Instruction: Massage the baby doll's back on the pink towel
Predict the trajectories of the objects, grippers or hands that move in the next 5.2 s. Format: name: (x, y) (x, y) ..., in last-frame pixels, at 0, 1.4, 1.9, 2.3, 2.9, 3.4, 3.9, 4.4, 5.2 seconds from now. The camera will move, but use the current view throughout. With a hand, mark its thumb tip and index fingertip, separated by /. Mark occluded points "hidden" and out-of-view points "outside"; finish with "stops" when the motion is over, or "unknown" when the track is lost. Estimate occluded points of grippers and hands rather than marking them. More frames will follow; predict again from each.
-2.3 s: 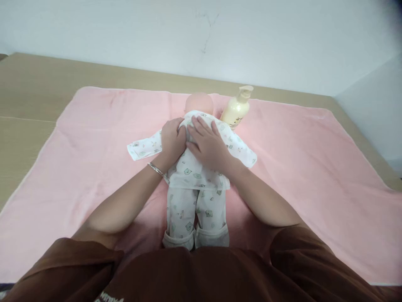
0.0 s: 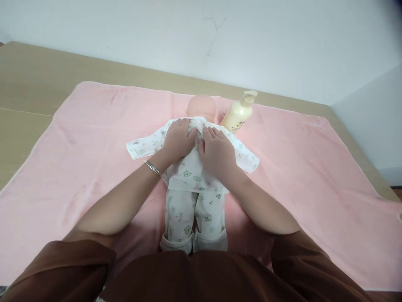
left hand: (193, 128)/(193, 127) (192, 129)/(193, 135) (198, 137)/(194, 133) (189, 127)/(190, 132) (191, 129)/(191, 130) (197, 133)/(191, 123) (186, 127)/(191, 129) (170, 114)/(175, 104) (178, 113)/(182, 102)
right hand: (201, 139)/(204, 128) (199, 141)/(204, 127) (204, 132)/(208, 120) (201, 140)/(205, 126) (199, 141)/(204, 126) (204, 135)/(208, 122) (213, 127)/(211, 114) (197, 139)/(192, 121) (186, 148)/(184, 133)

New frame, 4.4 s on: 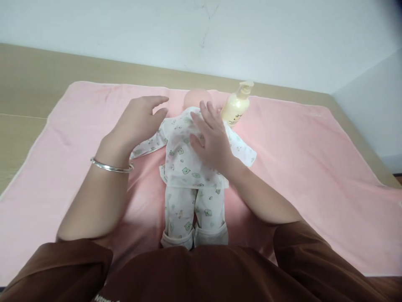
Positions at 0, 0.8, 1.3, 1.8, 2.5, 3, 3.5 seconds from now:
left hand: (163, 110)/(168, 99) (171, 108)/(175, 97) (211, 58)/(223, 77) (215, 60)/(229, 80) (184, 79)/(202, 79) (160, 77)/(181, 78) (165, 72)/(208, 88)
right hand: (192, 135)/(187, 116) (182, 145)/(179, 129) (228, 102)/(243, 70) (228, 109)/(234, 83) (228, 109)/(235, 82) (233, 102)/(246, 67) (191, 121)/(213, 58)

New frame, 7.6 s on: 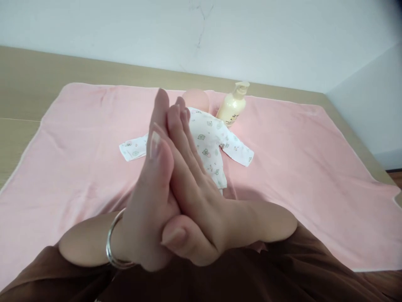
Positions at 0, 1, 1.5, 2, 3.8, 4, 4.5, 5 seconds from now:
baby doll in white patterned pajamas: (206, 159) (194, 166) stops
right hand: (146, 235)/(143, 137) (185, 156)/(178, 137) (185, 146)/(187, 127) (188, 136)/(194, 120) (194, 133)/(201, 124) (196, 131)/(199, 123) (194, 134)/(198, 123) (196, 125)/(203, 115)

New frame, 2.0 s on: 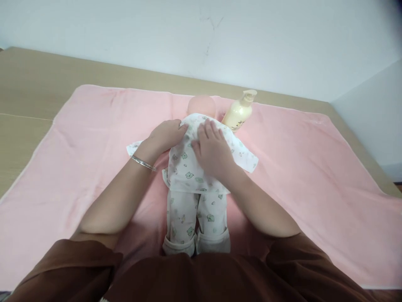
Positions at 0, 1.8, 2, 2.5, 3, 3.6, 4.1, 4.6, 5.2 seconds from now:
right hand: (194, 140)/(200, 124) (201, 137)/(207, 128) (202, 135)/(205, 127) (200, 137)/(205, 127) (202, 129)/(209, 120) (207, 130)/(204, 133) (208, 131)/(205, 138) (207, 128)/(206, 122) (209, 126)/(205, 129)

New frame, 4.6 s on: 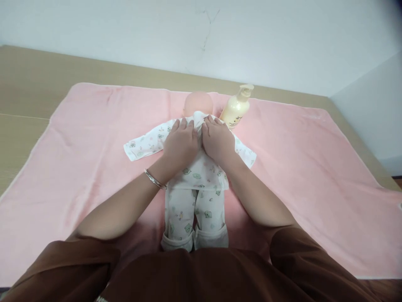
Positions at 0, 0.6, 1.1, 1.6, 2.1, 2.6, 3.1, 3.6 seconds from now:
left hand: (194, 130)/(192, 124) (184, 124)/(190, 120) (183, 121)/(185, 117) (188, 133)/(189, 132) (180, 121)/(187, 122) (152, 80)/(169, 97) (153, 78)/(185, 108) (197, 100)/(205, 95)
right hand: (205, 125)/(203, 119) (206, 123)/(202, 126) (201, 130)/(206, 118) (200, 130)/(207, 119) (205, 119)/(199, 120) (192, 132)/(192, 117) (188, 131)/(184, 126) (250, 95)/(249, 73)

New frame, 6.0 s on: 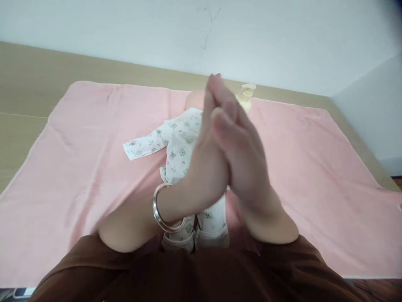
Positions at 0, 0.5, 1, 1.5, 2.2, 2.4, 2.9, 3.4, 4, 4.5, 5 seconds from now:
baby doll in white patterned pajamas: (187, 163) (187, 163) (187, 163) (187, 163) (195, 167) stops
right hand: (208, 109)/(203, 77) (150, 190)/(146, 114) (259, 117)/(240, 68) (179, 184)/(175, 102) (190, 140)/(181, 132) (195, 130)/(190, 120) (195, 132)/(198, 117) (202, 131)/(205, 115) (197, 138)/(202, 123) (197, 140)/(201, 124) (200, 136)/(203, 121)

